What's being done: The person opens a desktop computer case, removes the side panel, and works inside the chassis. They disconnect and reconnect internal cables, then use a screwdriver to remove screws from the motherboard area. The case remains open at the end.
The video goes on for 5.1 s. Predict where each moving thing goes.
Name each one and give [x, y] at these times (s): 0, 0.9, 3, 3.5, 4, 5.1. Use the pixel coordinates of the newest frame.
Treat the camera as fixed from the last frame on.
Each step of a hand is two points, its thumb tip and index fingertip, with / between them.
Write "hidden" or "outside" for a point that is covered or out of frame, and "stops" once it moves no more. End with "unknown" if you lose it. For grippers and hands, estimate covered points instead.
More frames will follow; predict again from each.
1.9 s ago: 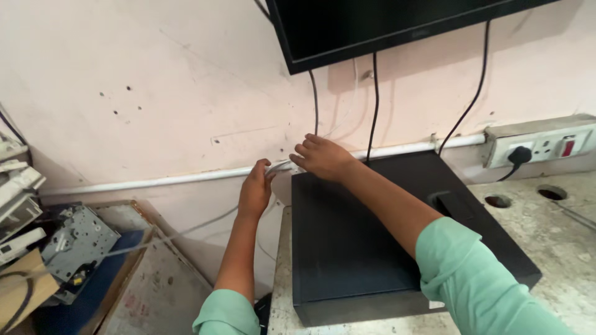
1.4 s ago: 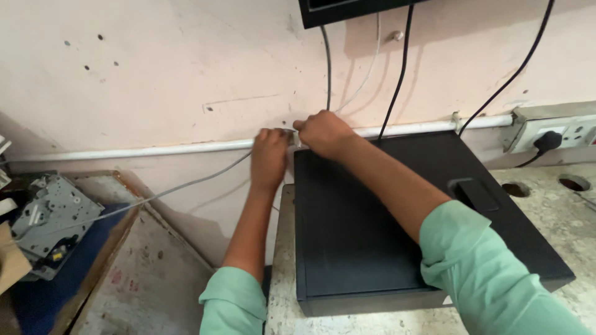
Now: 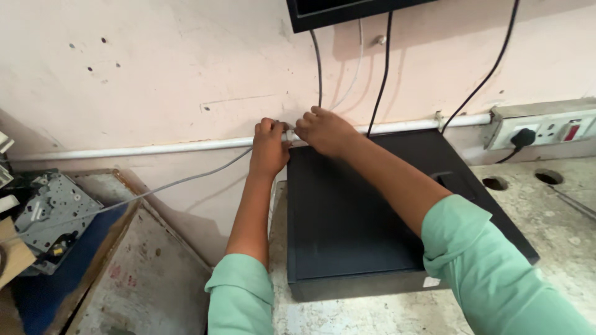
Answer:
black desktop computer case: [391, 219] [395, 222] [490, 209] [516, 241] [576, 315] [479, 308]
black side panel: [386, 203] [391, 194] hidden hidden hidden [447, 219]
long grey cable: [226, 165] [228, 152] stops
left hand: [289, 142]/[288, 124] [312, 264]/[288, 231] unknown
right hand: [309, 139]/[300, 131] [535, 233]/[516, 241] [560, 213]/[545, 203] outside [375, 223]/[376, 199] outside

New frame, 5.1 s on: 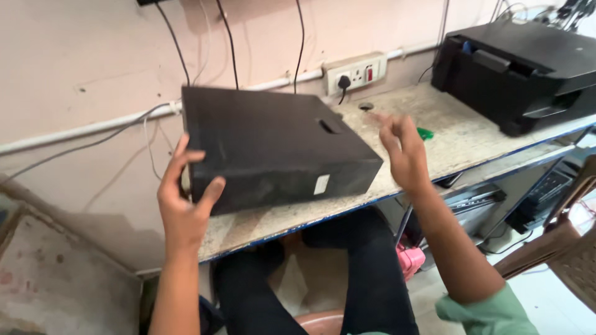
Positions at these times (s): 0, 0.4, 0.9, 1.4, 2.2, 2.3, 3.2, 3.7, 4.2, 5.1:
black desktop computer case: [277, 154] [268, 174] [269, 169] [271, 172] [270, 168] [269, 166] [271, 167] stops
black side panel: [275, 126] [265, 156] [268, 151] [267, 151] [267, 151] [267, 151] [271, 148] stops
left hand: [225, 179]/[202, 157] [194, 210]/[168, 186] [196, 208]/[182, 190] [165, 197]/[182, 193] [177, 194]/[187, 186] [176, 193]/[188, 186] [182, 190]/[192, 190] stops
right hand: [370, 150]/[371, 148] [337, 147]/[338, 148] [420, 136]/[418, 131] [454, 121]/[457, 123] [306, 128]/[327, 128] [309, 122]/[326, 121] [307, 127]/[324, 114] [309, 121]/[325, 120] [285, 100]/[293, 92] [321, 126]/[330, 123]

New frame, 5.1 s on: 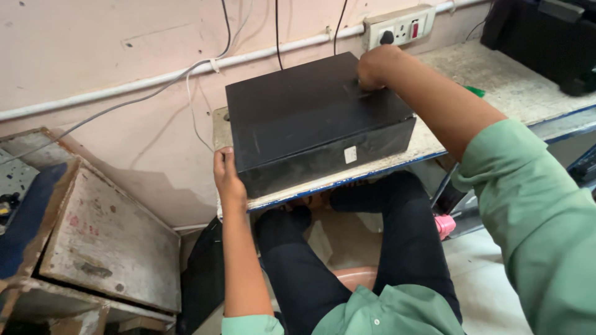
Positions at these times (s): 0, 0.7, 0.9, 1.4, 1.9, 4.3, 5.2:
black side panel: [314, 108] [323, 91] [344, 66] [351, 90] [354, 90] outside [528, 4]
left hand: [228, 148]/[235, 148] [230, 148]/[232, 136] [232, 147]/[233, 136] [232, 149]/[232, 135] stops
right hand: [365, 85]/[375, 82] [367, 51]/[377, 37] [392, 25]/outside [403, 73]/[414, 50] [406, 70]/[415, 89] outside [519, 39]/[532, 18]

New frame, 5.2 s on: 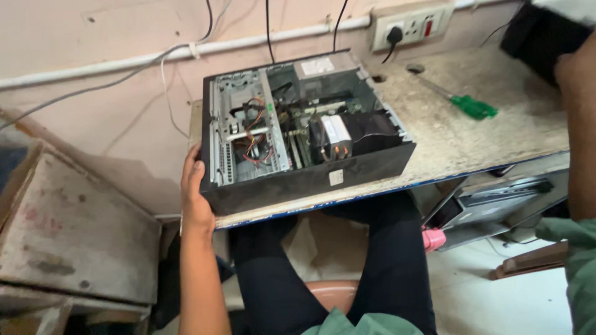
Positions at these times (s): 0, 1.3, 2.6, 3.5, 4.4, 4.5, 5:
black side panel: [570, 11] outside hidden hidden hidden hidden hidden
left hand: [199, 164]/[204, 143] [220, 143]/[206, 136] [200, 154]/[206, 152] [194, 191]/[182, 196] [196, 206]/[182, 197] [191, 192]/[181, 192] [275, 127]/[285, 117]
right hand: [550, 51]/[569, 27] [378, 102]/[388, 104] [383, 111]/[386, 98] [398, 113]/[378, 110] [403, 113]/[397, 98] [395, 107]/[402, 80] [344, 121]/[364, 94]

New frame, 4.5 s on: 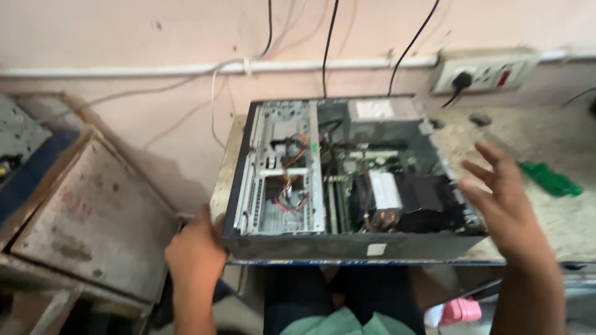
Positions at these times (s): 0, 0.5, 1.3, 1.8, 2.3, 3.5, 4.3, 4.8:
silver metal drive cage: [284, 167] [284, 167] [287, 161] [286, 167] [289, 166] [286, 166] [254, 148] [252, 148]
left hand: [219, 220]/[209, 217] [323, 182]/[336, 170] [330, 186]/[306, 187] [331, 194]/[312, 187] [336, 176]/[319, 175] [308, 143]/[294, 145] [238, 129]/[242, 134] [235, 123]/[240, 130]
right hand: [468, 180]/[478, 146] [400, 181]/[428, 152] [398, 182]/[426, 152] [398, 187]/[424, 159] [404, 183]/[427, 159] [404, 187]/[430, 163] [410, 185]/[429, 165] [410, 181]/[426, 169]

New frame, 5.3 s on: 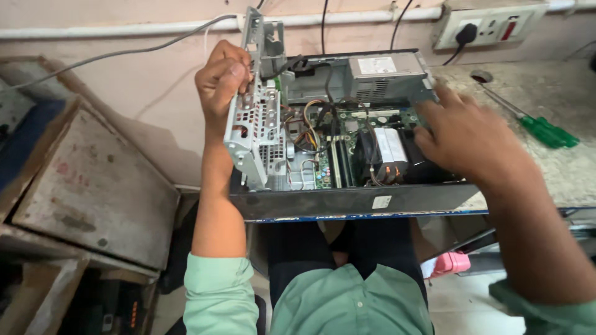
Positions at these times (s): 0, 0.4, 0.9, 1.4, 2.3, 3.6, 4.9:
silver metal drive cage: [258, 104] [258, 104] [259, 104] [258, 103] [256, 103] [263, 105] [261, 89]
short black data cable: [329, 86] [329, 86] [329, 83] [329, 87] [323, 78] [304, 75] hidden
left hand: [238, 72]/[243, 92] [239, 71]/[243, 93] [239, 71]/[244, 92] [239, 70]/[244, 92] [226, 63]/[232, 68] [223, 111]/[212, 73] [276, 127]/[274, 120]
right hand: [414, 133]/[417, 106] [336, 140]/[326, 128] [336, 81]/[330, 81] [334, 104]/[336, 103] [326, 88]/[325, 84] [314, 98]/[306, 88] unknown

